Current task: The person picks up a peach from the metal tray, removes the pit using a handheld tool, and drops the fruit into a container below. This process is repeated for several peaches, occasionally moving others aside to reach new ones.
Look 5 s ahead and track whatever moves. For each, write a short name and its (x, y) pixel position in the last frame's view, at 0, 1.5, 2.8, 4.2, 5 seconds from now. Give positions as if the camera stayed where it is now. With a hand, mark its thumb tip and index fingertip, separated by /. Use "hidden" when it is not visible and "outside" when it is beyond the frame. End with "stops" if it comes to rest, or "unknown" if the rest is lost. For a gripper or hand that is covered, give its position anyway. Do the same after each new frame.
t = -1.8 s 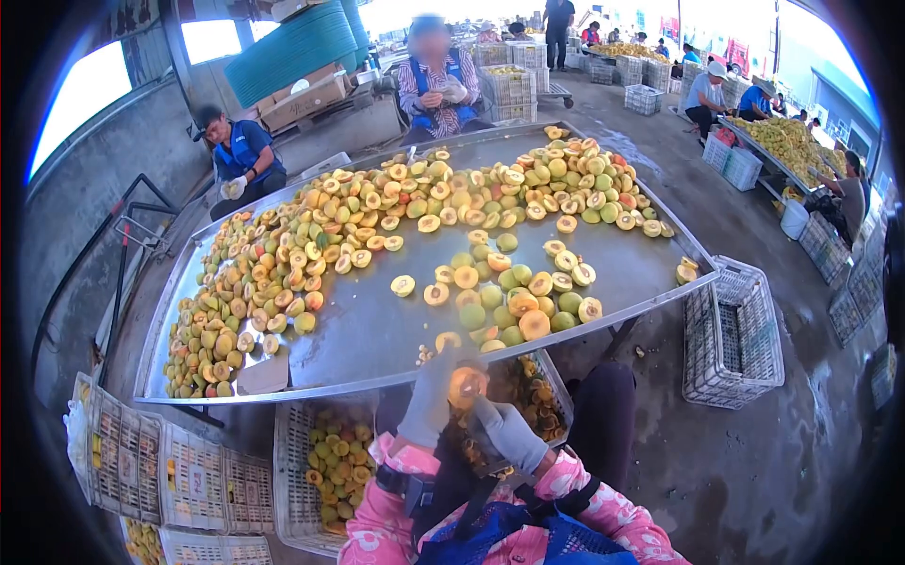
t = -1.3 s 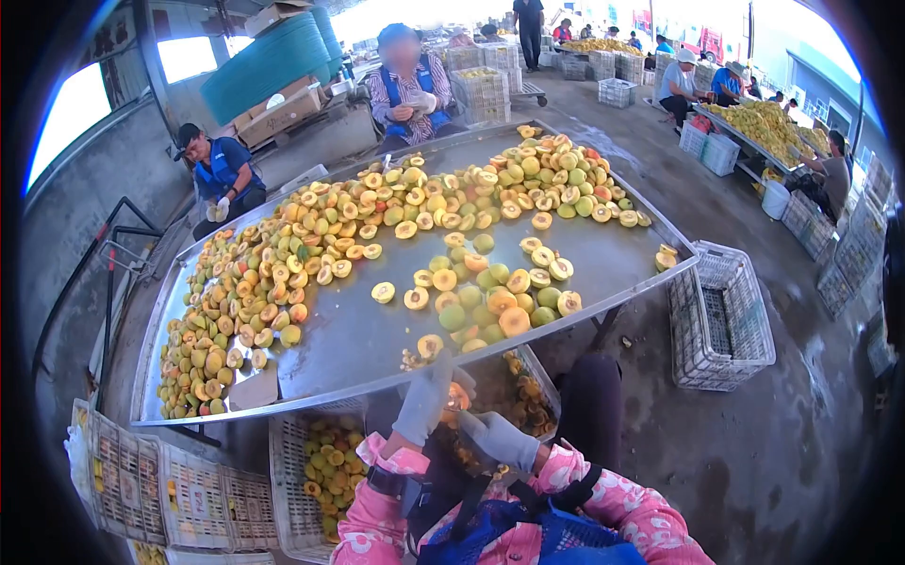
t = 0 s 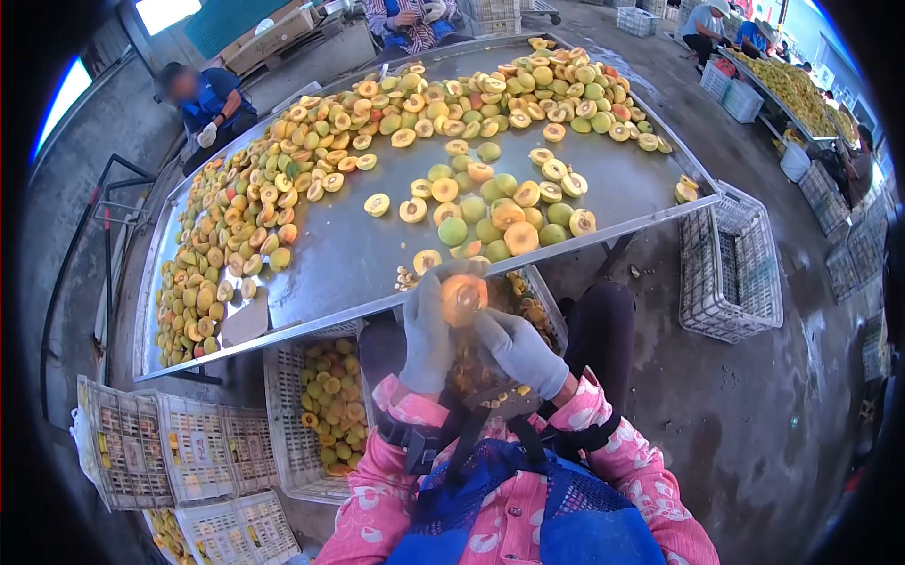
green-handled pitting tool: (475, 314) (484, 350) (470, 318) (499, 340) (478, 348)
orange-red peach half: (462, 297) (483, 310) hidden hidden hidden
yellow peach half: (427, 261) (427, 261) (458, 284) (518, 305) (477, 309)
left hand: (434, 273)/(463, 264) (467, 269)/(495, 294) (458, 276)/(465, 271) (508, 283)/(513, 275) (463, 299)/(470, 296)
right hand: (477, 316)/(466, 331) (485, 327)/(481, 373) (474, 328)/(469, 342) (508, 306)/(504, 356) (492, 315)/(495, 359)

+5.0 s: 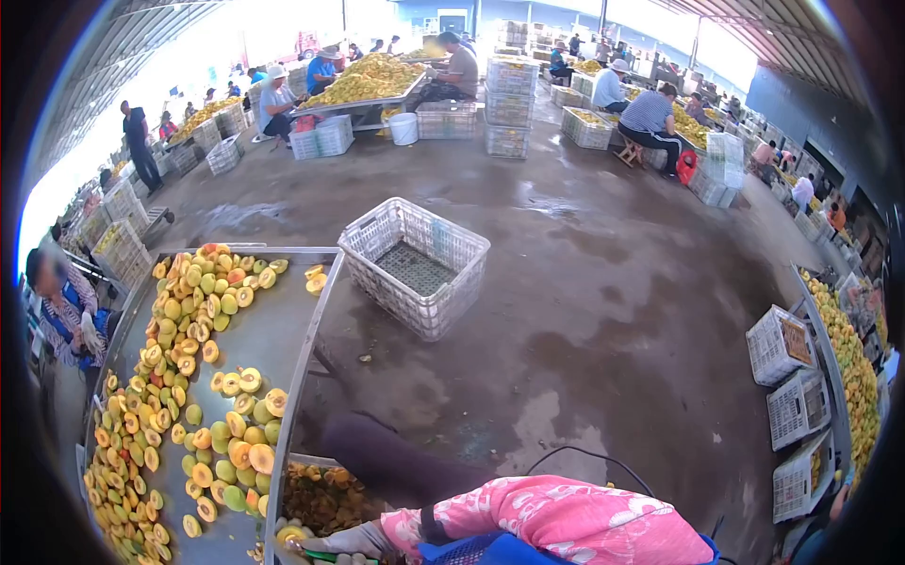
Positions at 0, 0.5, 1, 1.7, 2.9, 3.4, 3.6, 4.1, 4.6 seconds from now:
green-handled pitting tool: (320, 555) (312, 530) (321, 531) (287, 512) (307, 525) (306, 533) (305, 536) (305, 545) (307, 551)
large orange peach half: (239, 453) (239, 453) (244, 457) (252, 497) (270, 522) (274, 521) (271, 524) (273, 523) (268, 533)
left hand: (279, 539)/(283, 530) (219, 514)/(195, 510) (253, 466)/(232, 450) (235, 494)/(246, 482) (248, 516)/(262, 501) (252, 510)/(268, 502) (252, 511)/(270, 506) (246, 508)/(268, 499) (250, 531)/(260, 514)
right hand: (299, 530)/(334, 550) (323, 532)/(328, 521) (329, 537)/(337, 529) (291, 515)/(304, 529) (305, 522)/(313, 534) (296, 524)/(317, 548) (294, 526)/(321, 556) (289, 524)/(319, 558) (296, 536)/(322, 562)

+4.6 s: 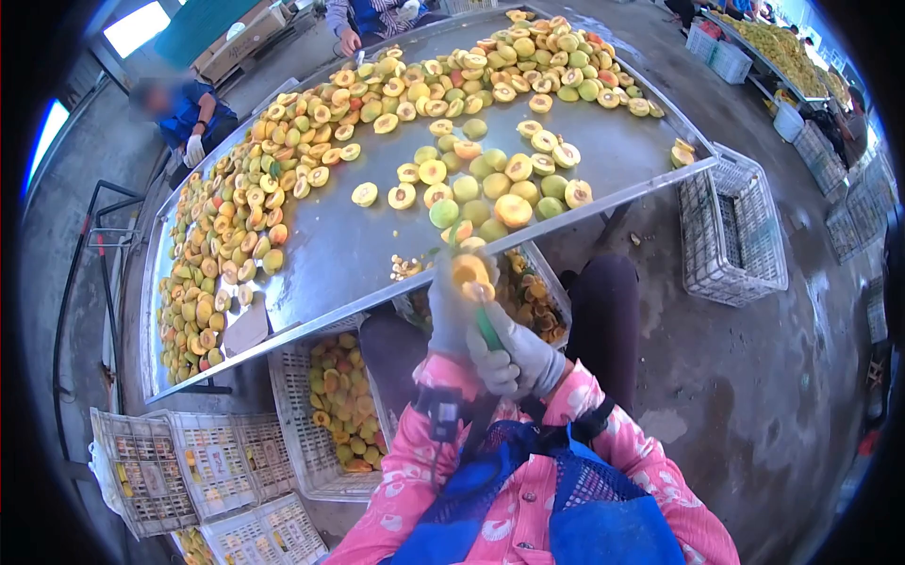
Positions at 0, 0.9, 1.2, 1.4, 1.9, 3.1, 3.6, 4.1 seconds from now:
green-handled pitting tool: (485, 323) (475, 288) (485, 301) (508, 304) (456, 280) (475, 329) (483, 330) hidden
large orange peach half: (471, 274) (371, 340) hidden hidden hidden hidden hidden hidden
yellow peach half with red center: (402, 195) (402, 195) (402, 195) (404, 193) (432, 259) (468, 277) (486, 288) (429, 293)
left hand: (448, 253)/(475, 251) (361, 332)/(353, 323) (361, 257)/(345, 247) (407, 193)/(386, 186) (412, 236)/(428, 237) (455, 259)/(462, 265) (476, 257)/(496, 275) (405, 276)/(420, 275)
right hand: (493, 303)/(485, 345) (465, 304)/(469, 307) (477, 313)/(489, 302) (498, 313)/(511, 304) (448, 286)/(453, 295) (473, 298)/(475, 347) (486, 300)/(478, 347) (460, 323)/(463, 343)

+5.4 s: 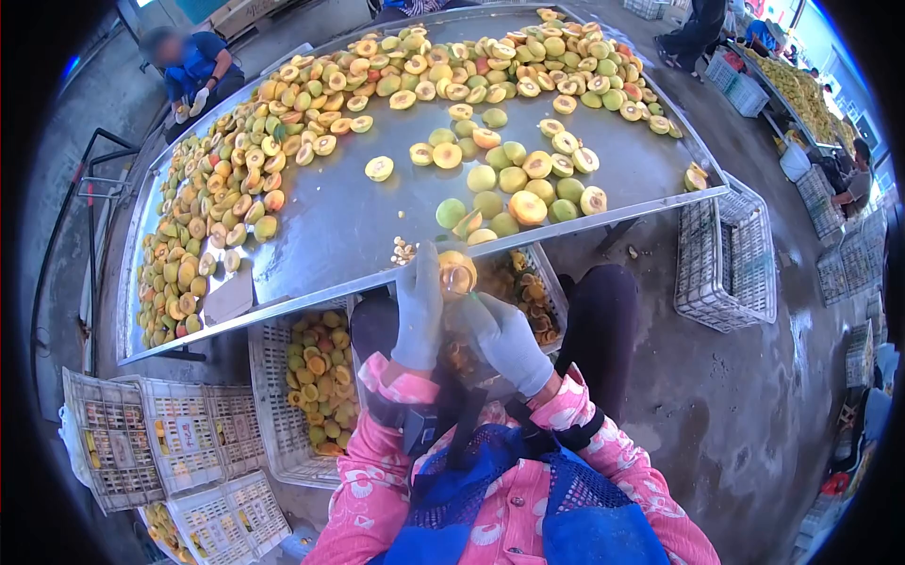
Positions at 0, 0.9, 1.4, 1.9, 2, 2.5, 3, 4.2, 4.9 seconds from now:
green-handled pitting tool: (461, 295) hidden hidden (487, 348) (483, 340) (479, 301) (479, 282) (459, 301) (469, 330)
yellow-orange peach half: (454, 273) (481, 273) (491, 289) (492, 300) (488, 299) hidden hidden hidden hidden
green peach half: (451, 213) (451, 213) (451, 213) (451, 213) (451, 213) (451, 213) (439, 218) (442, 279) (468, 287)
left hand: (430, 243)/(457, 252) (463, 257)/(480, 250) (466, 250)/(496, 255) (481, 264)/(507, 279) (475, 262)/(503, 271) (410, 248)/(404, 224) (436, 213)/(443, 203) (436, 274)/(433, 236) (455, 257)/(481, 274)
right hand: (465, 305)/(463, 317) (489, 311)/(476, 326) (493, 318)/(473, 322) (492, 316)/(483, 373) (490, 312)/(485, 365) (475, 299)/(488, 307) (477, 288)/(476, 298) (466, 291)/(455, 329) (476, 303)/(472, 355)

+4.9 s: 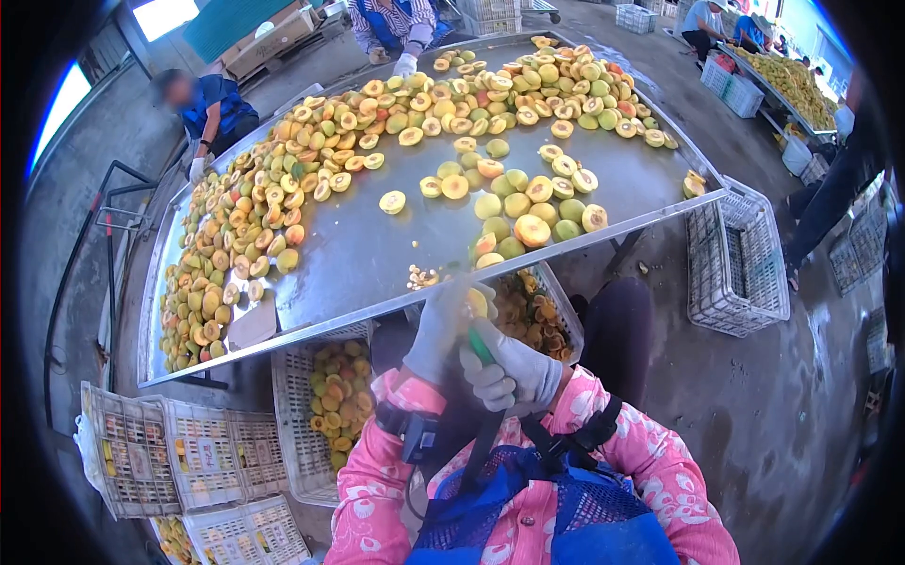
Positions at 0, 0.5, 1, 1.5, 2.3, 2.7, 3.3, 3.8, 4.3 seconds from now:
green-handled pitting tool: (477, 340) (490, 341) (499, 304) (514, 335) (509, 357) (494, 384) (481, 355) (459, 325) (445, 310)
pale yellow peach half: (392, 202) (392, 202) (392, 202) (394, 199) (437, 294) (470, 359) (470, 344) (446, 312) (425, 290)
left hand: (462, 275)/(487, 291) (466, 273)/(497, 284) (306, 344)/(298, 346) (401, 205)/(375, 197) (444, 292)/(434, 282) (467, 351)/(468, 337) (462, 341)/(463, 328) (421, 289)/(423, 277) (406, 272)/(425, 266)
right hand: (482, 316)/(480, 364) (495, 318)/(495, 364) (494, 307)/(505, 311) (507, 341)/(517, 342) (502, 366)/(504, 368) (486, 377)/(480, 381) (481, 359)/(480, 372) (460, 325)/(464, 344) (450, 337)/(445, 325)

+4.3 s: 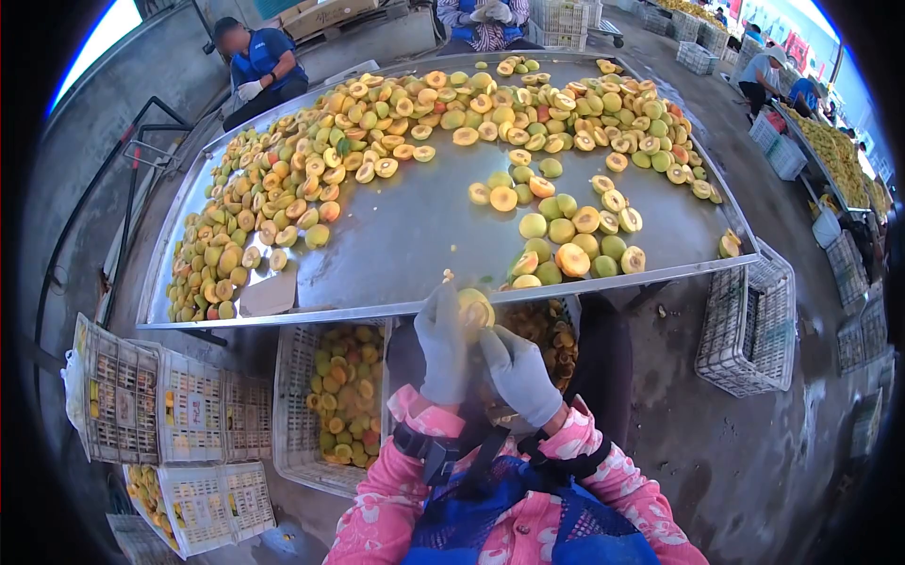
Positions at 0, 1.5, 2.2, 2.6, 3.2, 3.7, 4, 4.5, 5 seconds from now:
green-handled pitting tool: (482, 328) (516, 361) (500, 329) (531, 345) (530, 314) (521, 318) (522, 328) (525, 347) (527, 367)
pale yellow peach half: (474, 309) (524, 328) (469, 317) hidden hidden hidden hidden hidden hidden
yellow-green peach half: (533, 226) (533, 226) (533, 226) (533, 226) (493, 252) (505, 306) (504, 313) (506, 321) (524, 322)
left hand: (456, 287)/(474, 283) (513, 286)/(532, 297) (454, 305)/(453, 296) (484, 261)/(480, 244) (498, 245)/(499, 241) (495, 295)/(499, 288) (501, 306)/(507, 291) (505, 314)/(509, 305) (518, 288)/(526, 294)
right hand: (482, 356)/(479, 343) (524, 335)/(521, 386) (507, 336)/(511, 344) (528, 344)/(530, 341) (538, 321)/(532, 334) (528, 327)/(518, 338) (512, 336)/(501, 341) (511, 344)/(496, 372) (537, 335)/(519, 385)

